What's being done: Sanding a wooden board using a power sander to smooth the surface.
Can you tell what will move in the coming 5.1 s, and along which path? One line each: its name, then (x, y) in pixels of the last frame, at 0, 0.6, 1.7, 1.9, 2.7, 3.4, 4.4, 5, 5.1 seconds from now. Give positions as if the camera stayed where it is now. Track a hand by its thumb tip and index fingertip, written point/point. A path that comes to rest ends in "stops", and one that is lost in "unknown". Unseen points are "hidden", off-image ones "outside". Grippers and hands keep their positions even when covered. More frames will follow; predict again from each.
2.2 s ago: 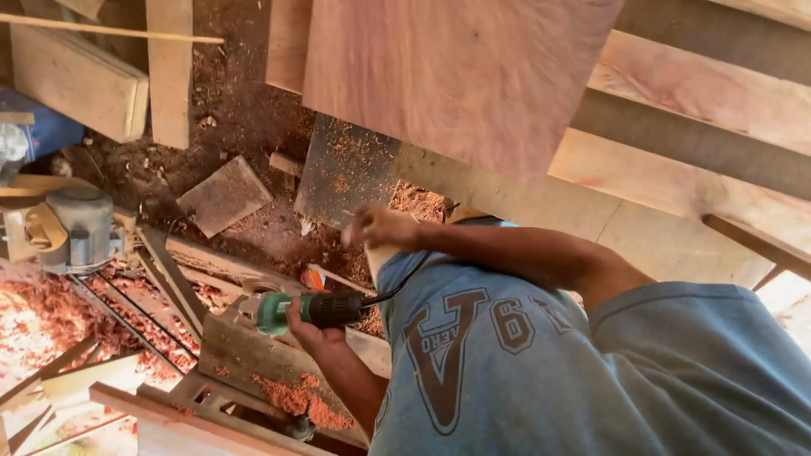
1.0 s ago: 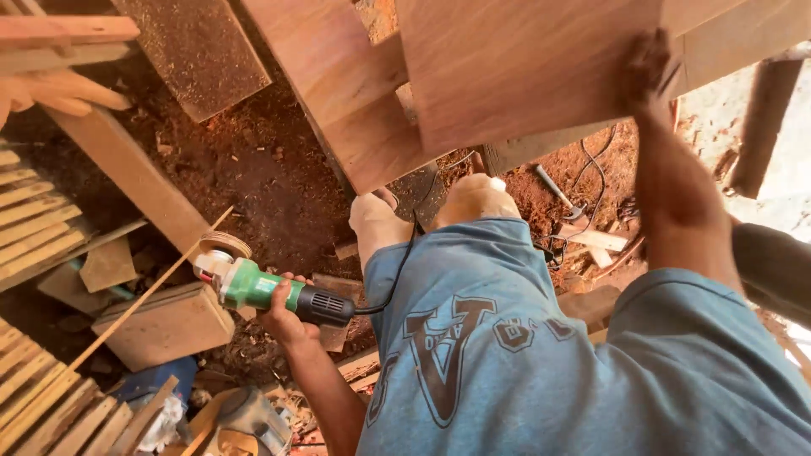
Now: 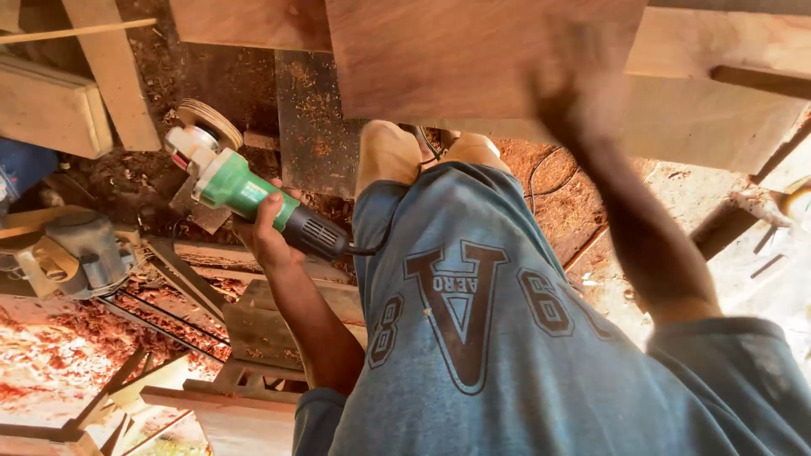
green and grey angle grinder sander: (251, 193) (264, 212) (283, 214) (286, 206) (284, 153) (339, 151) (473, 120) (559, 124) (574, 121)
left hand: (277, 196)/(256, 178) (285, 216)/(270, 198) (283, 207)/(287, 188) (287, 203)/(281, 180) (293, 151)/(292, 132) (372, 159)/(345, 135) (490, 138)/(456, 115) (572, 145)/(537, 115) (588, 146)/(545, 114)
right hand: (536, 58)/(552, 17) (607, 90)/(667, 68) (439, 119)/(447, 59) (441, 113)/(440, 52) (354, 270)/(375, 201) (397, 231)/(403, 223) (486, 134)/(462, 130) (573, 142)/(543, 137) (586, 141)/(559, 138)

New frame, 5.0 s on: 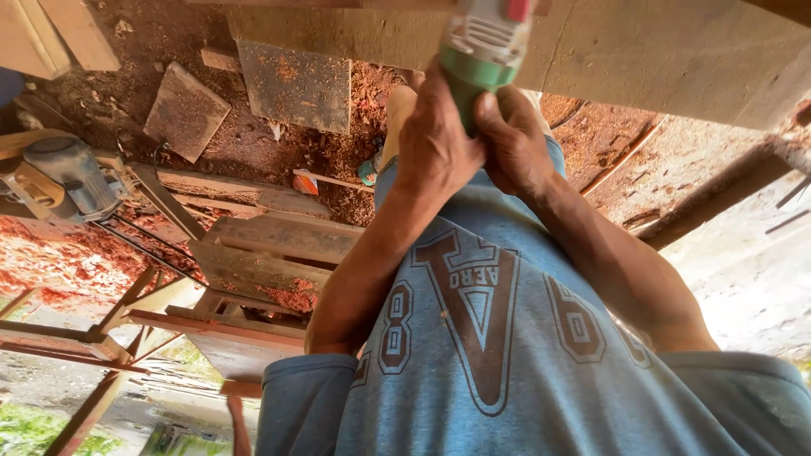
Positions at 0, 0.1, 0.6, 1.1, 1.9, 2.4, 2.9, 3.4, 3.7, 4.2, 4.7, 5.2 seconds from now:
green and grey angle grinder sander: (476, 71) (499, 67) (440, 64) (368, 57) (253, 54) (195, 60) (210, 68) (240, 61) (173, 65) (183, 35) (347, 20) (469, 22)
left hand: (493, 101)/(450, 57) (514, 103)/(465, 54) (458, 92)/(407, 50) (393, 84)/(342, 46) (288, 82)/(240, 52) (228, 83)/(185, 53) (235, 87)/(200, 63) (277, 94)/(223, 55) (205, 87)/(164, 63) (195, 50)/(182, 38) (360, 47)/(331, 16) (482, 59)/outside
right hand: (484, 101)/(463, 86) (505, 98)/(484, 89) (443, 91)/(433, 96) (361, 80)/(349, 83) (239, 78)/(246, 71) (180, 80)/(186, 68) (200, 90)/(204, 73) (226, 89)/(238, 80) (157, 88)/(166, 72) (190, 59)/(202, 62) (354, 44)/(342, 39) (481, 50)/(449, 35)

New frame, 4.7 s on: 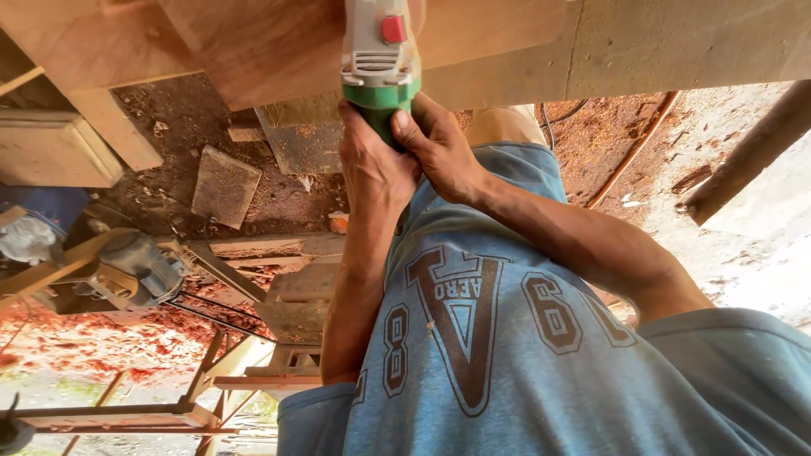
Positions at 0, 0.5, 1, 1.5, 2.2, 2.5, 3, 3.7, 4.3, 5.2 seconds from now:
green and grey angle grinder sander: (380, 94) (494, 67) (501, 36) (381, 64) (256, 95) (216, 111) (261, 132) (444, 87) (534, 90) (473, 103)
left hand: (396, 114)/(364, 93) (513, 96)/(460, 53) (523, 77)/(459, 37) (411, 90)/(354, 64) (290, 110)/(244, 89) (253, 124)/(213, 113) (289, 143)/(260, 137) (466, 110)/(418, 79) (553, 122)/(491, 81) (481, 153)/(434, 102)
right hand: (391, 113)/(377, 110) (516, 93)/(477, 83) (517, 68)/(488, 71) (388, 89)/(390, 104) (241, 117)/(247, 108) (201, 133)/(208, 122) (256, 149)/(260, 147) (463, 108)/(432, 97) (550, 121)/(521, 125) (480, 134)/(466, 131)

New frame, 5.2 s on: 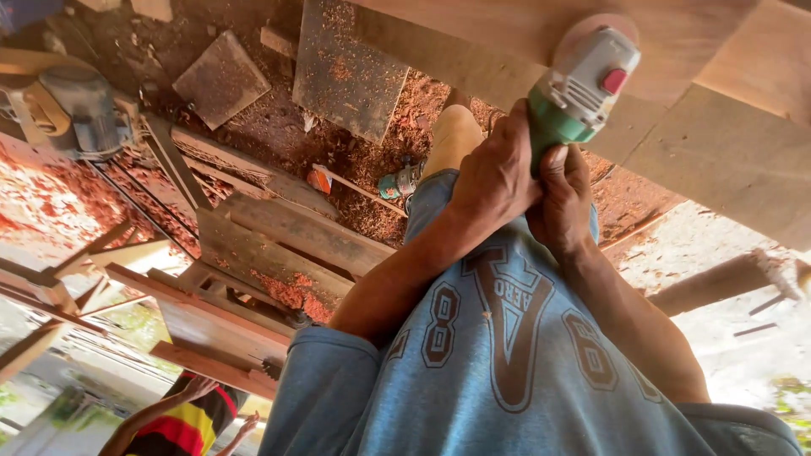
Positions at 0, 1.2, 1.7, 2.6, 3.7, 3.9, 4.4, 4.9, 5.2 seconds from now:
green and grey angle grinder sander: (561, 117) (263, 9) outside outside (276, 99) (299, 140) (309, 156) (326, 157) (445, 153)
square reddish wooden board: (558, 25) (558, 25) outside outside outside outside (577, 87) (556, 105) (557, 168)
long slatted wooden frame: (760, 61) (760, 61) outside outside outside hidden hidden hidden hidden
left hand: (539, 166)/(525, 97) (304, 56)/(272, 11) (218, 13)/outside outside (319, 124)/(273, 82) (334, 153)/(297, 128) (339, 178)/(302, 143) (356, 181)/(329, 141) (450, 182)/(441, 149)
right hand: (555, 147)/(538, 139) (426, 43)/(432, 15) (767, 71)/(659, 37) outside outside (687, 77)/(702, 88) (597, 216)/(609, 217) (606, 208)/(616, 207) (529, 210)/(553, 195)

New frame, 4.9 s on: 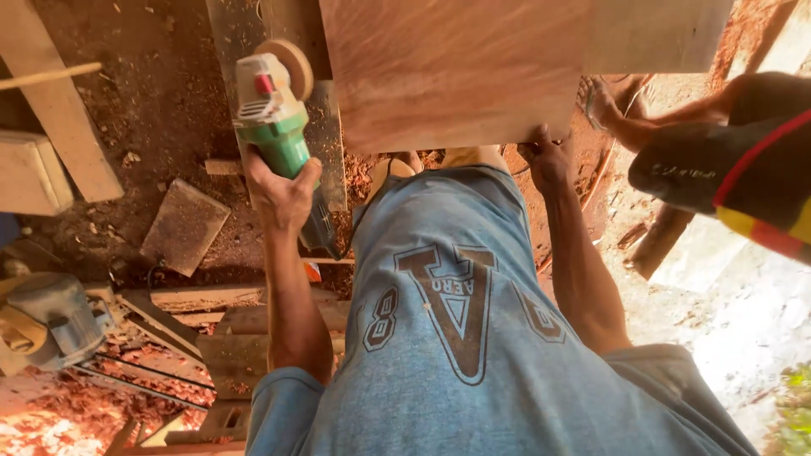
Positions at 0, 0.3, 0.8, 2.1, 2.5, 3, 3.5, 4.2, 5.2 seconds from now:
green and grey angle grinder sander: (281, 146) (383, 109) (453, 97) (578, 88) (514, 95) (439, 105) (380, 109) (435, 123) (583, 114)
square reddish wooden board: (456, 63) (477, 90) stops
left hand: (317, 158)/(279, 131) (400, 133)/(378, 107) (468, 113)/(437, 102) (580, 116)/(550, 87) (527, 118)/(488, 98) (459, 118)/(414, 109) (403, 119)/(358, 113) (454, 132)/(423, 126) (596, 128)/(553, 112)
right hand: (544, 119)/(552, 117) (479, 131)/(491, 113) (471, 102)/(444, 105) (585, 102)/(567, 105) (526, 100)/(500, 108) (449, 108)/(432, 119) (387, 109)/(369, 113) (451, 124)/(427, 127) (592, 124)/(569, 132)

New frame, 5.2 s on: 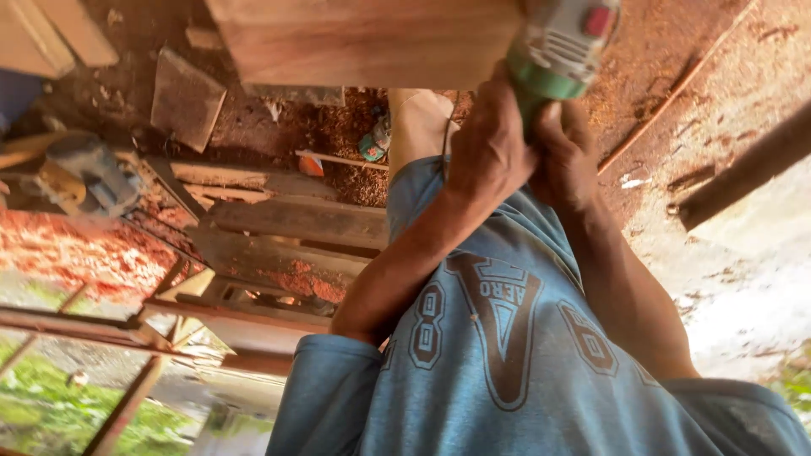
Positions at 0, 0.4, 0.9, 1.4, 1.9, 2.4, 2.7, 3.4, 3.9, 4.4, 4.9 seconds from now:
green and grey angle grinder sander: (545, 79) (417, 87) (284, 97) (250, 134) (347, 151) (461, 156) (554, 141) (209, 37) (225, 2) (410, 5) outside
left hand: (556, 107)/(510, 61) (434, 108)/(396, 83) (317, 115)/(269, 93) (277, 143)/(245, 123) (362, 161)/(332, 134) (468, 163)/(415, 110) (543, 191)/(518, 127) (234, 55)/(204, 38) (254, 24)/(222, 10) (431, 26)/outside (584, 36)/outside
right hand: (545, 103)/(520, 103) (412, 114)/(395, 107) (269, 121)/(284, 128) (232, 143)/(232, 132) (342, 159)/(333, 149) (468, 173)/(458, 166) (557, 162)/(540, 159) (210, 60)/(215, 47) (223, 20)/(226, 18) (412, 13)/(398, 16) (577, 19)/(544, 11)

